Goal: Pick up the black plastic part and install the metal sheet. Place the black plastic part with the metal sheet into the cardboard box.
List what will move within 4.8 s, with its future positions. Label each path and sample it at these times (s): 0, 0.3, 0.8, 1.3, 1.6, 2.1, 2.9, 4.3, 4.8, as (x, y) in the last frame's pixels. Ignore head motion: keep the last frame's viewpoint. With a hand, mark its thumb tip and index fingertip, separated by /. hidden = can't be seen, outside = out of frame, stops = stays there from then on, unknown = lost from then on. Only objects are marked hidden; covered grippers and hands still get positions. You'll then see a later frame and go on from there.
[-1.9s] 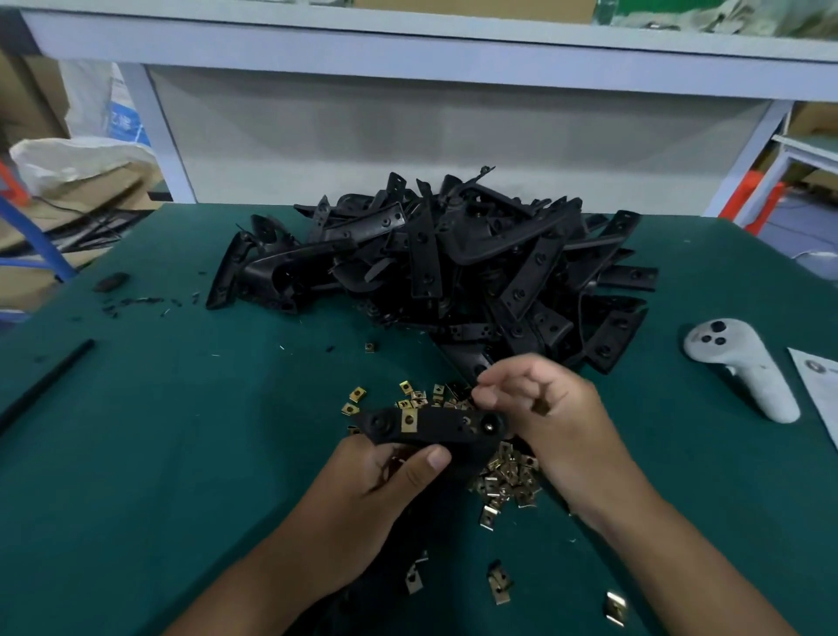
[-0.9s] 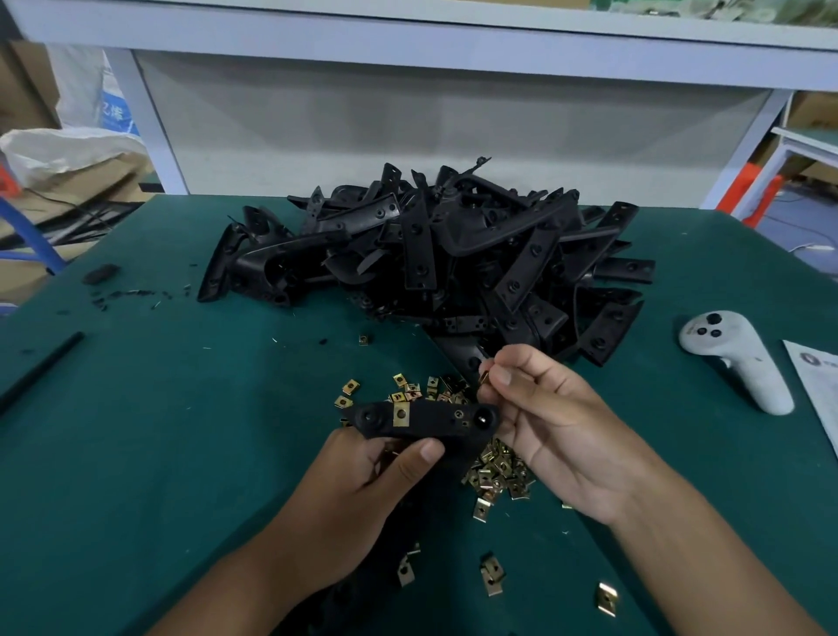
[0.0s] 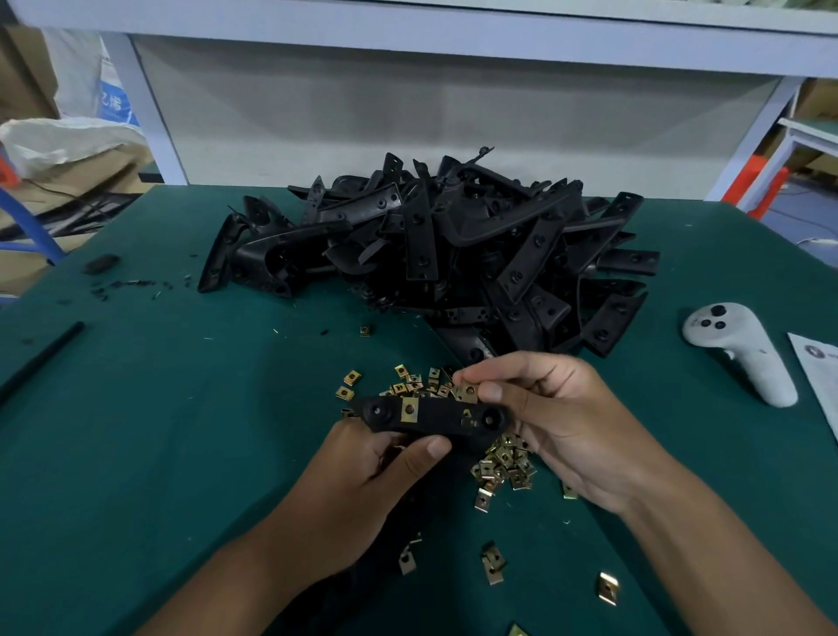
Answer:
black plastic part: (422, 459) (414, 452) (415, 446) (408, 445) (409, 450) (419, 459) (404, 441) hidden hidden
brass metal clip: (467, 392) (458, 383) (456, 391) (462, 384) (465, 379) (465, 389) (433, 368) hidden hidden
left hand: (452, 424)/(474, 454) (437, 420)/(442, 479) (434, 414)/(461, 427) (427, 415)/(429, 449) (431, 421)/(410, 482) (443, 421)/(432, 443) (411, 395)/(411, 427) (817, 544)/(815, 523) (389, 314)/(385, 309)
right hand: (486, 390)/(466, 375) (496, 370)/(458, 357) (451, 420)/(458, 358) (469, 399)/(436, 367) (480, 381)/(456, 354) (474, 402)/(470, 373) (444, 412)/(434, 381) outside (466, 377)/(489, 324)

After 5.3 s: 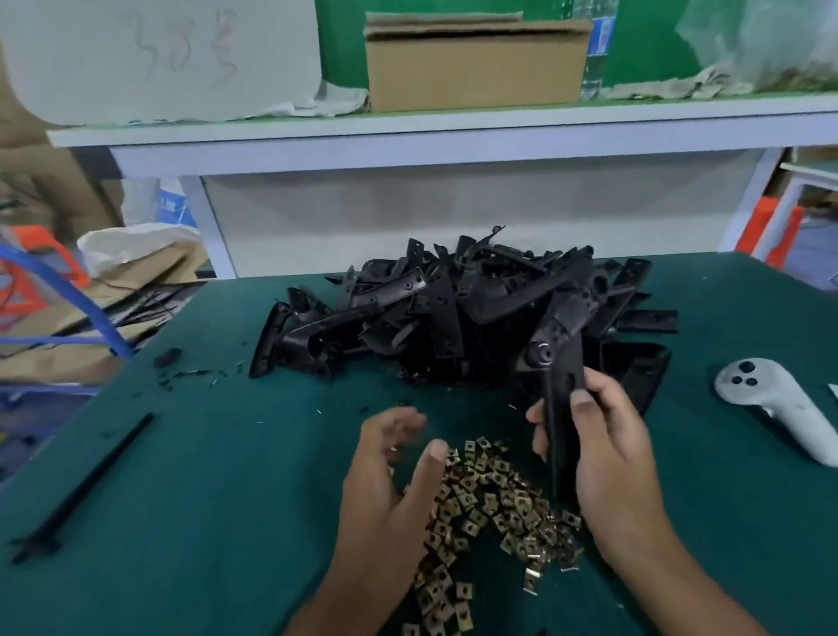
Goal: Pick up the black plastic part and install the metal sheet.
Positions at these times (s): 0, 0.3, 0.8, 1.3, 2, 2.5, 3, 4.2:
black plastic part: (560, 374) (396, 459) (420, 474) (470, 507) (497, 538) (512, 553) (511, 554) (448, 494)
brass metal clip: hidden hidden hidden (508, 414) (509, 440) (481, 471) (485, 476) (404, 439)
left hand: (441, 436)/(424, 407) (406, 419)/(423, 414) (414, 425)/(455, 435) (464, 456)/(487, 523) (495, 500)/(505, 537) (498, 511)/(506, 515) (509, 508)/(511, 516) (446, 441)/(440, 509)
right hand: (576, 386)/(552, 370) (478, 457)/(453, 467) (471, 485)/(464, 493) (514, 423)/(497, 404) (517, 446)/(507, 434) (486, 466)/(475, 459) (485, 471)/(479, 470) (486, 500)/(474, 497)

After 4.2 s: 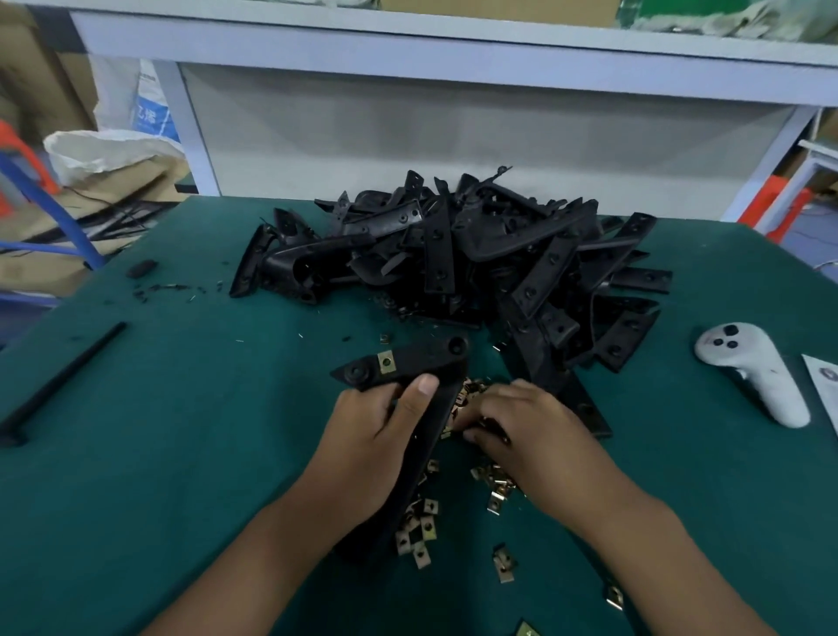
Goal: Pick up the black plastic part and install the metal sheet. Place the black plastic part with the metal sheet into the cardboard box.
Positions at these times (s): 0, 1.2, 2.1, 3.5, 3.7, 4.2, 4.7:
black plastic part: (426, 420) (459, 466) (452, 458) hidden hidden hidden hidden
brass metal clip: (386, 362) (438, 404) (430, 397) outside hidden hidden hidden
brass metal clip: hidden (492, 384) (480, 398) hidden hidden hidden hidden
left hand: (429, 364)/(417, 430) (481, 429)/(485, 450) (470, 422)/(466, 454) unknown
right hand: (461, 430)/(450, 426) (493, 383)/(481, 376) (493, 376)/(469, 382) unknown

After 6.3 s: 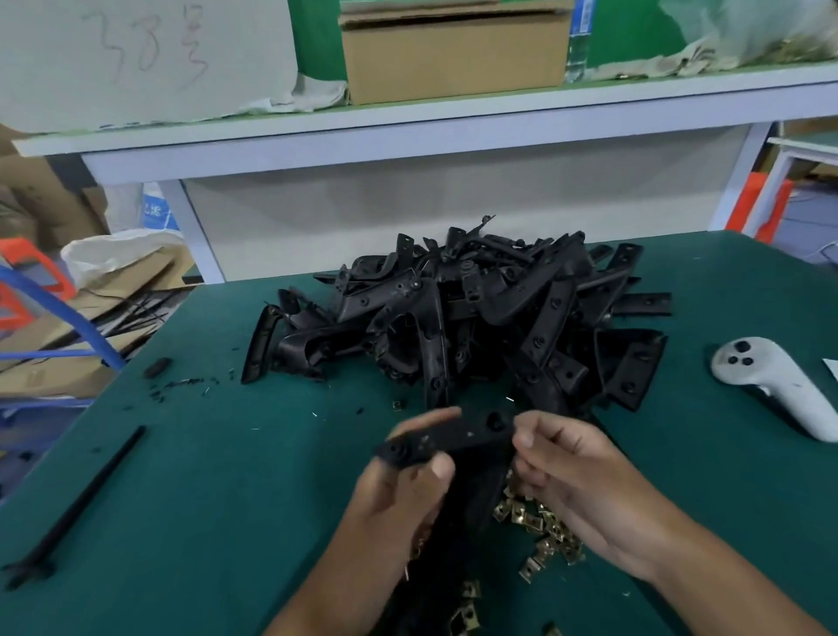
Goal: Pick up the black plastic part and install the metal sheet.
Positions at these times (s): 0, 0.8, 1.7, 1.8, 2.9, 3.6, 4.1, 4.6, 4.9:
black plastic part: (458, 492) (488, 563) (502, 591) (500, 589) (489, 564) (489, 568) (483, 559) (476, 560) (476, 560)
brass metal clip: hidden (504, 430) (496, 483) (497, 487) (475, 475) stops
brass metal clip: hidden hidden hidden hidden (513, 417) (518, 431) (515, 434) (514, 432) (515, 419)
left hand: (452, 447)/(445, 415) (503, 494)/(518, 484) (509, 525)/(525, 499) (505, 525)/(516, 501) (489, 498)/(484, 470) (487, 495)/(485, 471) (484, 496)/(483, 468) stops
right hand: (505, 428)/(517, 455) (511, 427)/(496, 424) (498, 469)/(481, 465) (501, 470)/(479, 467) (512, 431)/(507, 422) (509, 440)/(508, 424) (513, 440)/(517, 433) (517, 436)/(519, 429) (521, 431)/(527, 426)

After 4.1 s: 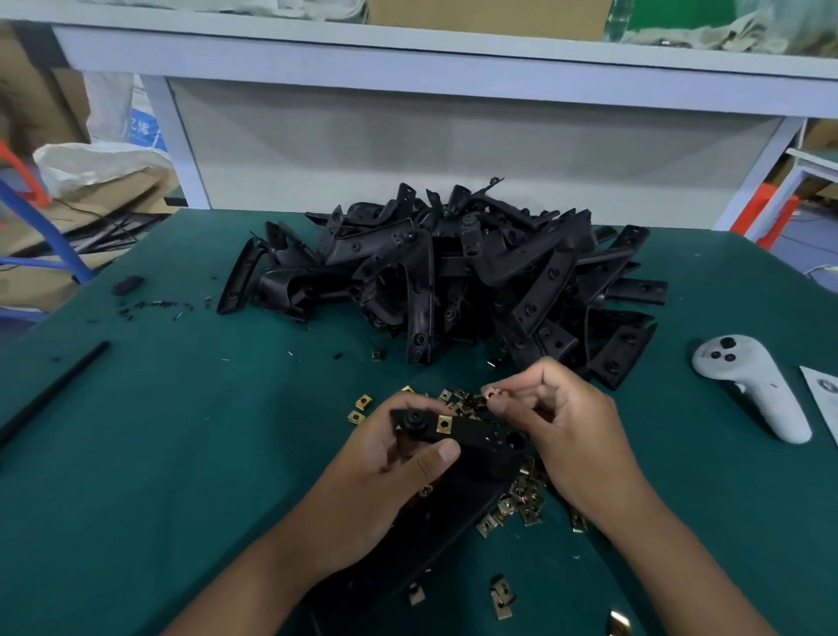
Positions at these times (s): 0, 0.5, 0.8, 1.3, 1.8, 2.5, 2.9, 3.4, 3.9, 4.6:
black plastic part: (448, 498) (446, 498) (445, 499) (431, 485) (427, 485) (404, 466) (407, 474) (408, 481) (426, 504) (429, 508)
brass metal clip: (444, 424) (443, 423) (444, 423) (418, 407) (411, 408) (388, 388) (396, 398) (396, 401) (420, 427) (425, 433)
brass metal clip: (494, 393) (493, 392) (496, 380) hidden hidden hidden (509, 365) (495, 381) (484, 401) (477, 418)
left hand: (454, 446)/(457, 421) (453, 442)/(454, 417) (455, 442)/(455, 418) (458, 462)/(450, 417) (458, 454)/(449, 447) (438, 416)/(432, 446) (447, 433)/(448, 421) (441, 437)/(455, 444) (471, 450)/(491, 433) (471, 463)/(487, 442)
right hand: (491, 398)/(495, 393) (495, 396)/(498, 390) (499, 392)/(507, 386) (482, 421)/(478, 409) (476, 433)/(480, 435) (461, 423)/(446, 403) (521, 373)/(510, 353) (507, 393)/(507, 357) (495, 403)/(499, 381) (490, 422)/(488, 406)

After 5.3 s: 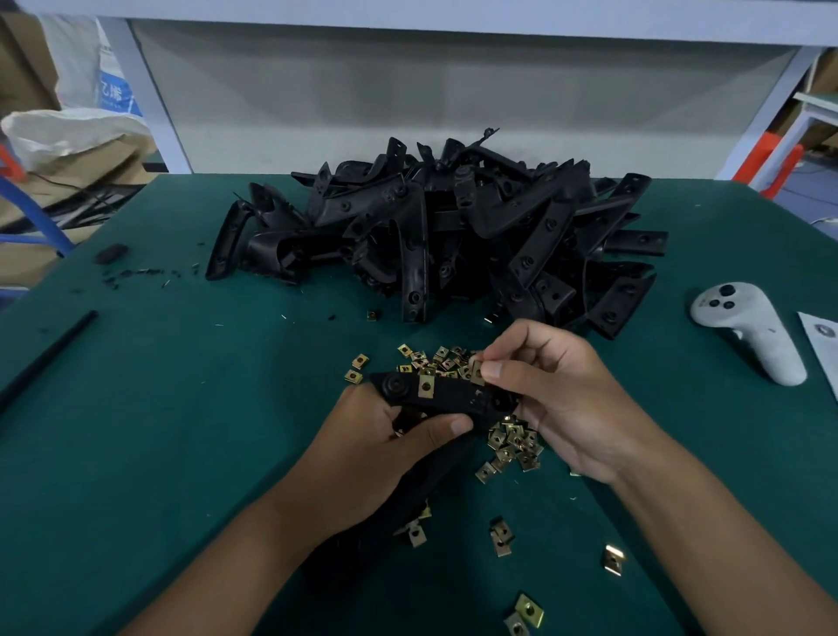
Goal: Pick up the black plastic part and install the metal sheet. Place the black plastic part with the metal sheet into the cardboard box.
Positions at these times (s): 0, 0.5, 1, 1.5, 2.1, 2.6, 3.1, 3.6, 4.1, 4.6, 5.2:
black plastic part: (429, 462) (429, 465) (422, 455) (420, 433) outside outside hidden hidden hidden hidden hidden
black plastic part: hidden hidden hidden hidden hidden hidden (546, 314) (580, 239) (433, 410) (375, 408) (423, 431)
brass metal clip: (426, 387) (426, 390) (419, 376) (417, 355) outside outside hidden hidden hidden hidden hidden
brass metal clip: (478, 371) (478, 380) (472, 380) (471, 350) outside outside hidden hidden hidden hidden hidden
left hand: (468, 416)/(493, 401) (468, 423)/(489, 397) (459, 404)/(477, 378) (451, 392)/(457, 374) outside outside (400, 285)/(364, 280) (327, 250)/(323, 247) (349, 280)/(423, 329) (421, 357)/(415, 364) (445, 385)/(445, 377)
right hand: (485, 372)/(488, 362) (471, 381)/(480, 369) (470, 370)/(475, 352) (470, 364)/(478, 313) outside outside (500, 345)/(537, 293) (614, 264)/(609, 258) (455, 382)/(437, 360) (449, 425)/(445, 393) (480, 338)/(457, 337)

